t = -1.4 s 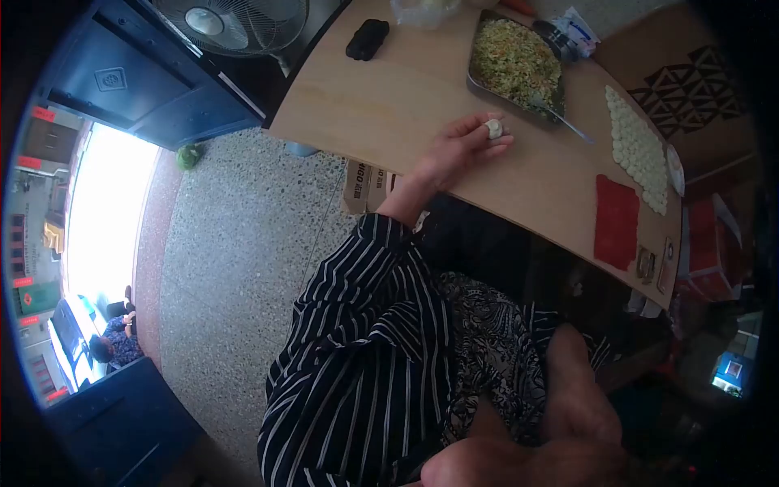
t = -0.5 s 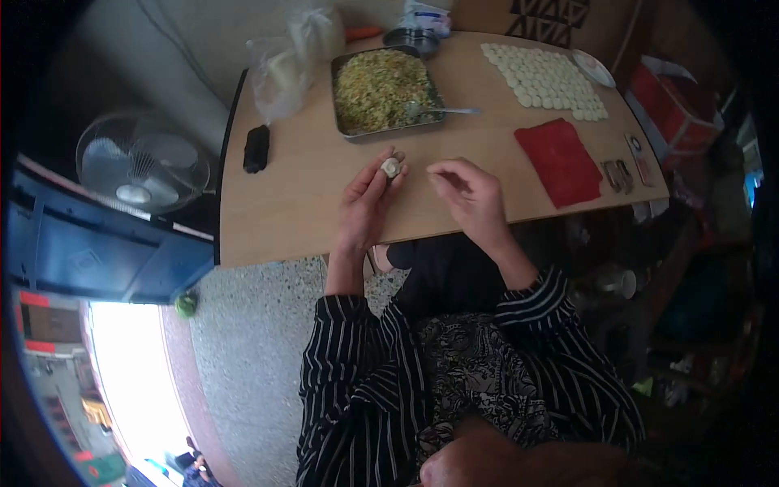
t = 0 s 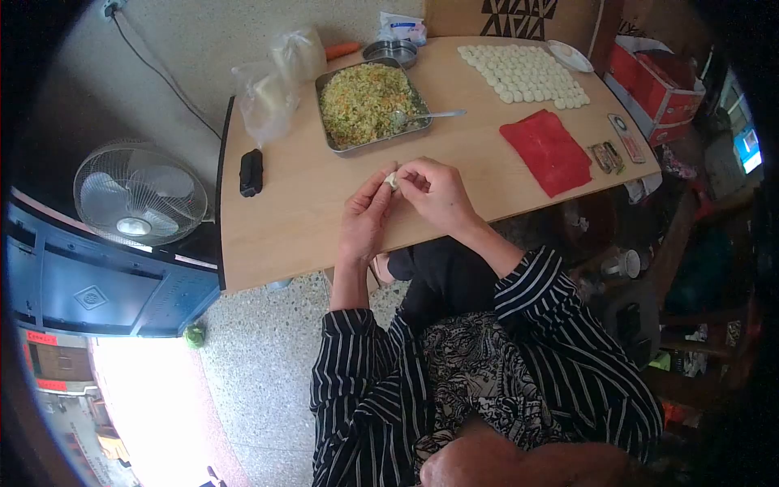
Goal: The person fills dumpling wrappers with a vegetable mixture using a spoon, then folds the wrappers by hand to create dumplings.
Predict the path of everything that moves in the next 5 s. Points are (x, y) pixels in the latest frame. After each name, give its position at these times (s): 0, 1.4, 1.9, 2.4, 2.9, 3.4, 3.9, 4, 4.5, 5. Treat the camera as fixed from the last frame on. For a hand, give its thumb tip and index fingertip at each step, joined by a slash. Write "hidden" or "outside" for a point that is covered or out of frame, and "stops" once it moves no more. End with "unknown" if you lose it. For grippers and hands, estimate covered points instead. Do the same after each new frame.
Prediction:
left hand: (387, 185)/(393, 165) (401, 191)/(403, 169) (400, 189)/(403, 168) (403, 195)/(404, 173) (392, 187)/(391, 163) (397, 190)/(396, 168) (399, 192)/(399, 172) (399, 191)/(399, 171) (401, 193)/(401, 173) (406, 193)/(407, 175)
right hand: (400, 181)/(402, 176) (411, 179)/(410, 178) (417, 175)/(415, 171) (409, 187)/(413, 183) (426, 173)/(427, 166) (411, 191)/(413, 169) (413, 189)/(414, 177) (414, 190)/(415, 178) (416, 190)/(419, 177) (422, 190)/(426, 184)

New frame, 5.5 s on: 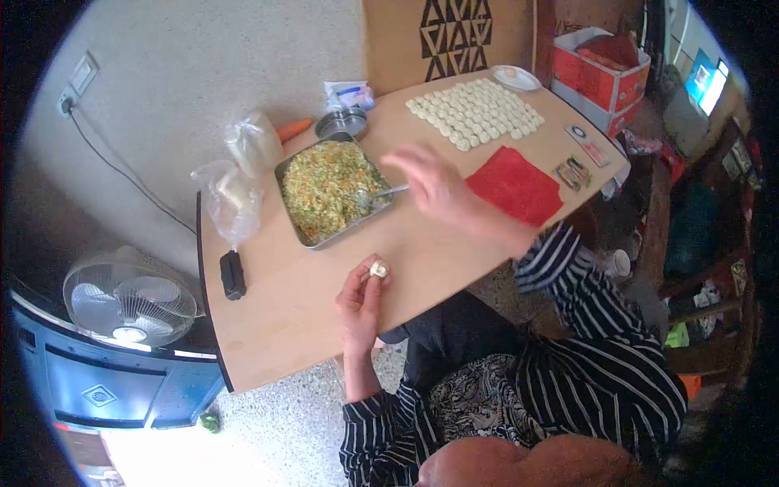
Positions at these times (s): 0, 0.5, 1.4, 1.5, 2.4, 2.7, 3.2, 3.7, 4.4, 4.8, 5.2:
small white folded dumpling: (379, 269) (374, 268) (360, 271) (362, 272) (364, 279) (365, 278) (369, 283) (372, 284) (368, 273) (377, 270) (388, 273)
right hand: (414, 175)/(392, 159) (366, 126)/(353, 125) (384, 217)/(382, 208) (387, 260)/(383, 249) (379, 273)/(378, 268) (382, 273)/(383, 267) (383, 276)/(384, 270) (384, 274)/(382, 271) (380, 279)/(377, 259) (380, 277)/(381, 262) (387, 282)/(384, 267)

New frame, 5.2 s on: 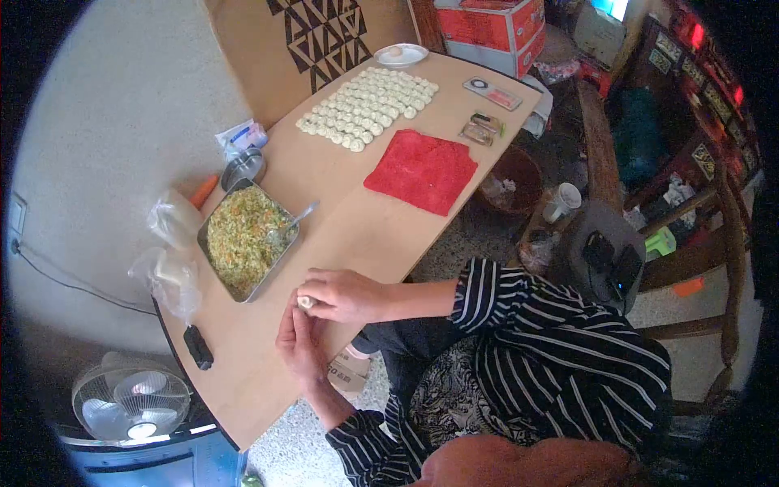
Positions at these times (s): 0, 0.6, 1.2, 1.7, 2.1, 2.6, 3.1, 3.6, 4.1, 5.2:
small white folded dumpling: (306, 302) (409, 111) (400, 115) (399, 118) hidden hidden hidden hidden hidden hidden
left hand: (297, 311)/(298, 292) (299, 310)/(302, 295) (300, 309)/(303, 295) (299, 308)/(302, 295) (387, 241)/(379, 217) (423, 215)/(392, 190) (424, 251)/(410, 222) (167, 296)/(166, 291) (160, 270)/(158, 262) (156, 265)/(155, 262)
right hand: (310, 310)/(303, 297) (409, 120)/(413, 111) (401, 123)/(405, 110) (410, 171)/(412, 149) (408, 180)/(410, 158) (411, 167)/(418, 165) (402, 153)/(415, 156) (405, 149)/(417, 154) stops

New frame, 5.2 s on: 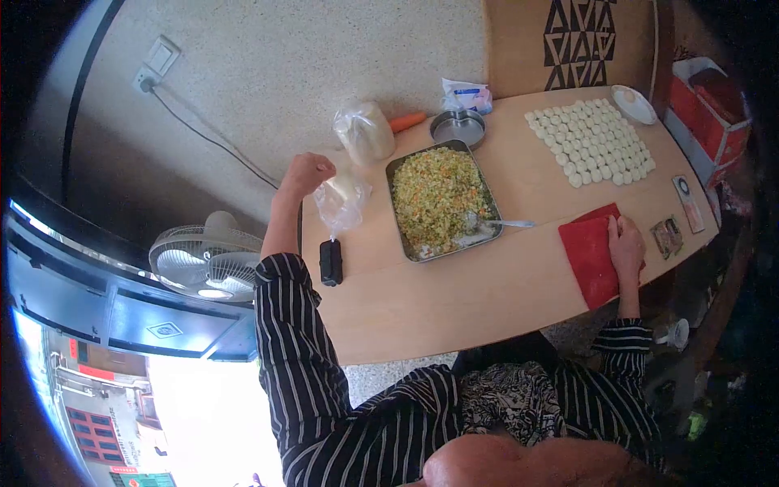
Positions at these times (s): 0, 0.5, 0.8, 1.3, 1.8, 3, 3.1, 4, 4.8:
round white dumpling wrapper: hidden (316, 170) (371, 232) (493, 292) (505, 296) (486, 297) (489, 299) (472, 293) (465, 292)
left hand: (330, 173)/(329, 169) (309, 177)/(308, 180) (346, 238)/(356, 232) (473, 294)/(480, 285) (494, 294)/(497, 291) (486, 304)/(484, 296) (486, 306)/(484, 298) (463, 298)/(472, 282) (451, 293)/(463, 282)
right hand: (613, 217)/(620, 230) (612, 214)/(618, 223) (613, 201)/(618, 200) (502, 283)/(498, 277) (514, 288)/(509, 284) (498, 290)/(495, 287) (497, 289)/(494, 288) (501, 279)/(501, 269) (516, 262)/(512, 253)

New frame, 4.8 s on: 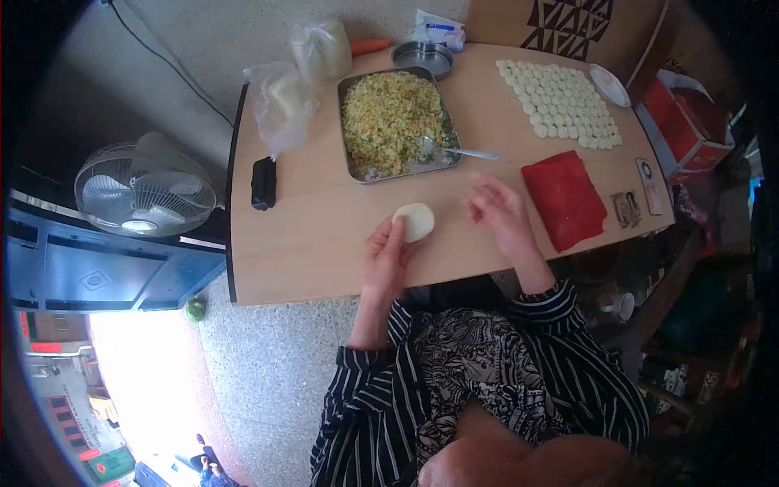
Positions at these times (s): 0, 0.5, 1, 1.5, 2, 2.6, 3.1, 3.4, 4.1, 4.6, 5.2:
round white dumpling wrapper: (414, 222) (403, 215) (407, 218) (409, 221) (397, 210) (388, 168) (398, 160) (398, 160) (395, 156) (393, 164) (401, 175)
metal spoon: (458, 151) (443, 140) (424, 133) (450, 139) (438, 143) (447, 128) (422, 170) (428, 167) (429, 168) (462, 161) (453, 174)
left hand: (399, 220)/(413, 210) (397, 223)/(402, 206) (401, 224)/(407, 208) (401, 225)/(410, 210) (385, 213)/(399, 200) (372, 166)/(388, 157) (385, 156)/(399, 153) (382, 152)/(398, 150) (383, 149)/(398, 146) (374, 165)/(390, 153) (386, 176)/(399, 162)
right hand: (475, 193)/(471, 185) (452, 126)/(446, 127) (429, 112)/(428, 128) (456, 123)/(454, 134) (459, 129)/(449, 135) (475, 119)/(460, 121) (449, 200)/(432, 183) (451, 198)/(435, 181) (456, 193)/(442, 177) (489, 170)/(478, 161) (487, 178)/(472, 173)

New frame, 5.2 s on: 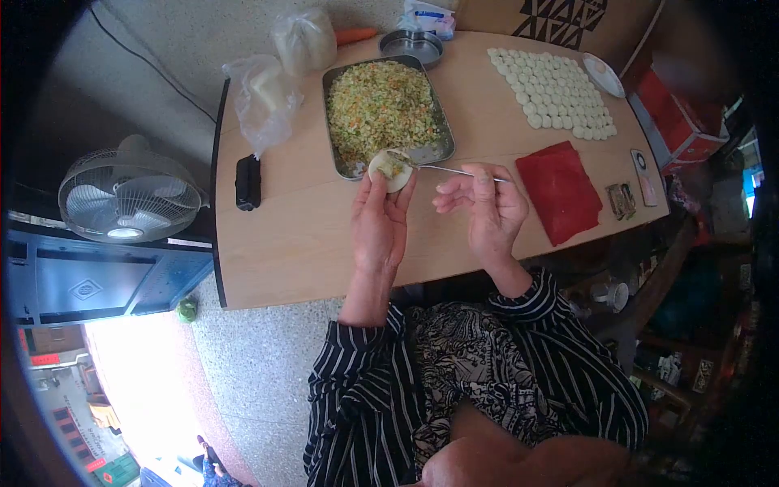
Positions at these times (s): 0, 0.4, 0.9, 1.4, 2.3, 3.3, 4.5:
round white dumpling wrapper: (389, 170) (386, 177) (380, 183) (384, 174) (398, 169) (396, 185) (395, 186)
metal spoon: (444, 169) (459, 135) (440, 143) (458, 137) (474, 158) (467, 178) (453, 145)
left hand: (374, 172)/(387, 157) (370, 180)/(383, 165) (363, 185)/(376, 170) (366, 175)/(382, 161) (378, 170)/(395, 155) (382, 188)/(395, 171) (383, 187)/(394, 173)
right hand: (481, 174)/(464, 168) (489, 138)/(475, 134) (454, 137)/(446, 138) (488, 133)/(472, 133) (510, 176)/(490, 165) (502, 182)/(478, 175) (467, 139)/(459, 137)

